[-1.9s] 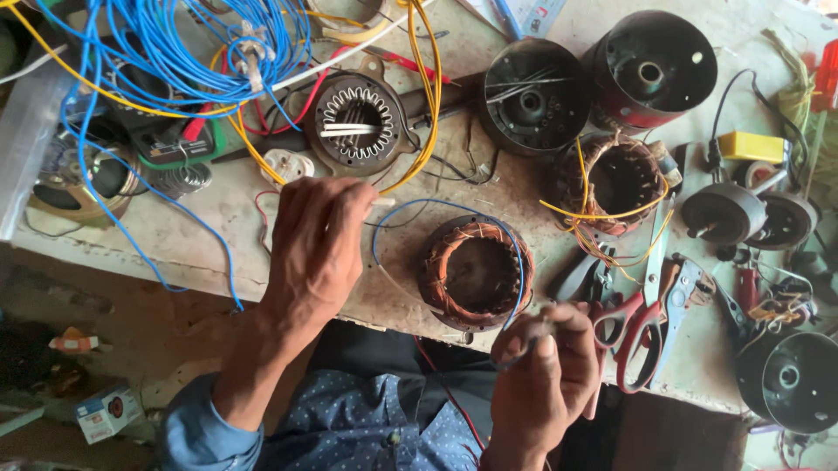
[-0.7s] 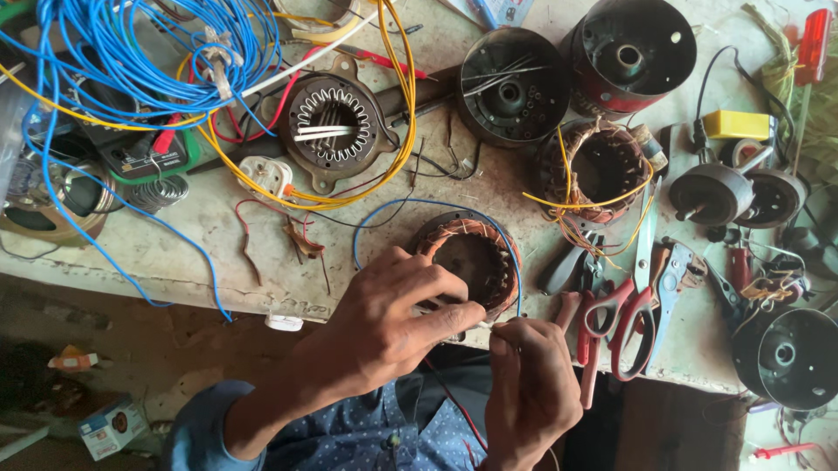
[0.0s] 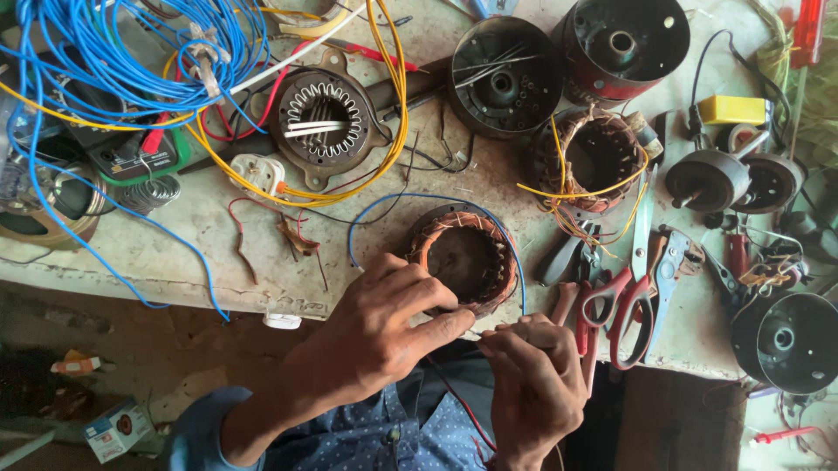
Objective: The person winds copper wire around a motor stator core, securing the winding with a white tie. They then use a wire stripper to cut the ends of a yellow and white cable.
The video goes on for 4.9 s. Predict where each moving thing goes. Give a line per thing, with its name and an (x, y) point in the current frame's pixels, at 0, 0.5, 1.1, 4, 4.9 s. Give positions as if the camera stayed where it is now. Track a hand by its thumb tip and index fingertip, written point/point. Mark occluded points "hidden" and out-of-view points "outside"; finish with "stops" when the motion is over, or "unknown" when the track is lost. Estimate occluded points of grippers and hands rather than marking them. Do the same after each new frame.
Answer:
short blue lead wire: (448, 199) (441, 196) (429, 195) (405, 202) (404, 203)
left hand: (444, 334)/(469, 315) (435, 332)/(455, 313) (444, 343)/(457, 322) (485, 301)/(506, 291) (490, 319)/(505, 304)
right hand: (485, 339)/(500, 333) (474, 344)/(507, 324) (484, 322)/(480, 308) (677, 424)/(728, 421) (503, 324)/(504, 321)

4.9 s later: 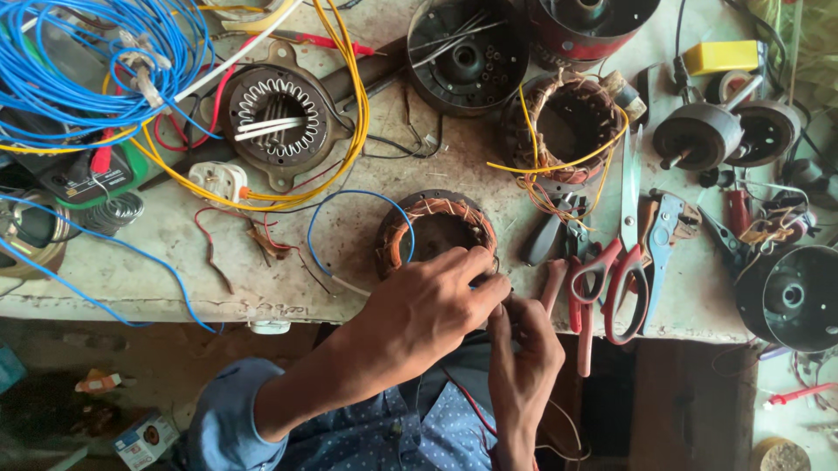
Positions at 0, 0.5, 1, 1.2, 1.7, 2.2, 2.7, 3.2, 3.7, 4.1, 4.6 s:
short blue lead wire: (380, 195) (365, 215) (366, 206) (363, 202) (359, 201) (360, 200) (360, 194) stops
right hand: (495, 309)/(497, 305) (495, 311)/(497, 304) (496, 305)/(506, 285) (495, 305)/(505, 287) (496, 307)/(500, 293) (492, 302)/(485, 295) (492, 313)/(496, 300) (483, 312)/(502, 292) (499, 301)/(498, 293) (498, 296)/(478, 303) (492, 304)/(495, 296)

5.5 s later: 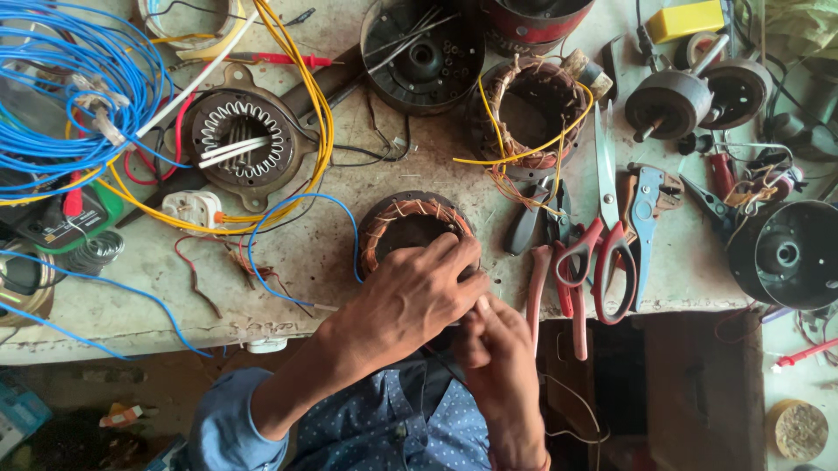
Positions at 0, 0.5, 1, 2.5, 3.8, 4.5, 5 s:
right hand: (477, 303)/(468, 294) (484, 299)/(475, 298) (483, 302)/(490, 296) (482, 304)/(490, 295) (489, 295)/(478, 300) (488, 295)/(471, 294) (487, 292)/(472, 288)

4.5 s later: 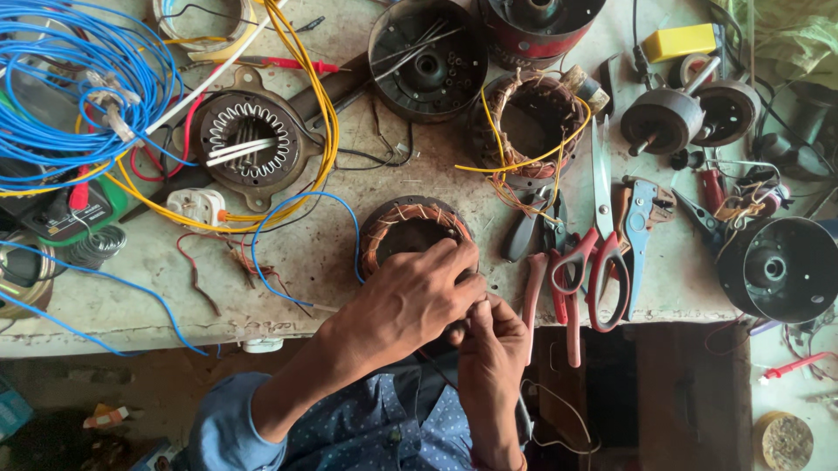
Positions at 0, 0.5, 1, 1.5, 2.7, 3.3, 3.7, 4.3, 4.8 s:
short blue lead wire: (335, 198) (334, 199) (331, 206) (332, 213) (337, 219) stops
left hand: (469, 295)/(462, 289) (466, 297)/(473, 282) (454, 301)/(475, 282) (450, 312)/(463, 290) (427, 301)/(442, 269) (428, 296)/(445, 276) (427, 294)/(443, 276) (433, 291)/(443, 278) (430, 300)/(445, 277)
right hand: (485, 301)/(467, 300) (484, 298)/(468, 293) (468, 301)/(470, 290) (465, 306)/(466, 296) (459, 291)/(464, 284) stops

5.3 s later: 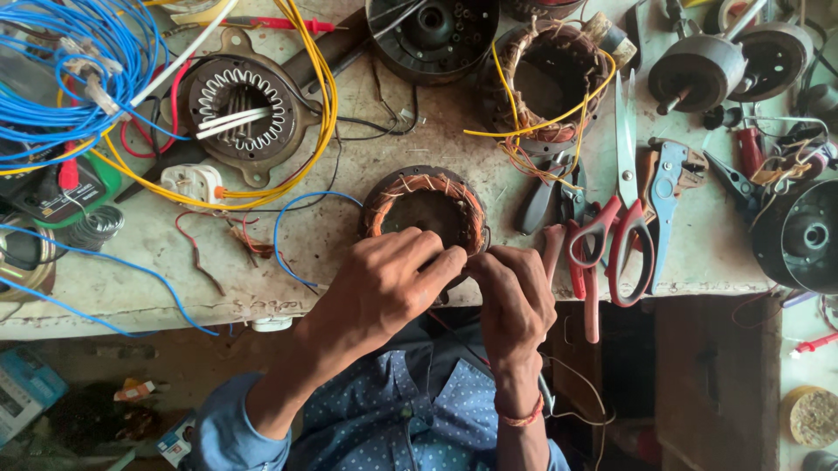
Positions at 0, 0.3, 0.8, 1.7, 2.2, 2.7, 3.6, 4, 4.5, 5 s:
short blue lead wire: (335, 194) (334, 193) (336, 190) (335, 191) (336, 191) (331, 200) (347, 233) (345, 241) (346, 234) (346, 230)
white insulating sleeve: hidden (461, 263) (458, 262) (464, 262) (454, 265) (444, 269) (459, 291) (453, 299) (446, 289) (437, 281)
left hand: (440, 274)/(453, 252) (450, 271)/(451, 253) (449, 265)/(450, 249) (457, 264)/(454, 251) (455, 265)/(461, 251) (396, 291)/(421, 255) (416, 332)/(441, 294) (416, 336)/(421, 308) (402, 309)/(407, 292) (392, 292)/(402, 274)
right hand: (472, 263)/(478, 256) (478, 265)/(482, 256) (484, 268)/(480, 258) (483, 265)/(486, 258) (482, 262)/(490, 253) (490, 273)/(496, 263) (471, 291)/(456, 311) (475, 290)/(463, 311) (482, 283)/(475, 276) (479, 275)/(478, 271)

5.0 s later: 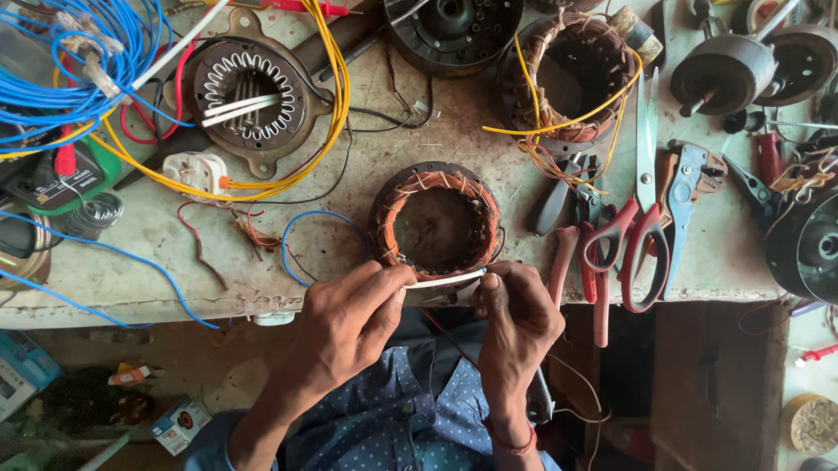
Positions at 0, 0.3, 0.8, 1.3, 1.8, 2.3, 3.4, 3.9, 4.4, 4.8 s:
short blue lead wire: (354, 225) (352, 225) (351, 226) (353, 228) (356, 241) (359, 253) (357, 270) (381, 297) (338, 281) (332, 304)
white insulating sleeve: (445, 280) (447, 282) (451, 281) (448, 289) (467, 299) (464, 312) (478, 303) (485, 297) (468, 293) (480, 292)
left hand: (400, 291)/(411, 273) (399, 294)/(412, 270) (403, 295)/(416, 268) (416, 310)/(413, 288) (421, 334)/(432, 312) (428, 361)/(437, 335) (415, 342)/(409, 296) (308, 273)/(344, 221) (256, 251)/(258, 242) (255, 282)/(270, 273)
right hand: (487, 275)/(487, 271) (487, 274)/(489, 272) (490, 280)/(493, 270) (481, 282)/(491, 273) (484, 296)/(461, 312) (482, 298)/(459, 313) (489, 295)/(474, 296) (493, 300)/(474, 305) (469, 300)/(458, 315) (478, 299)/(468, 305)

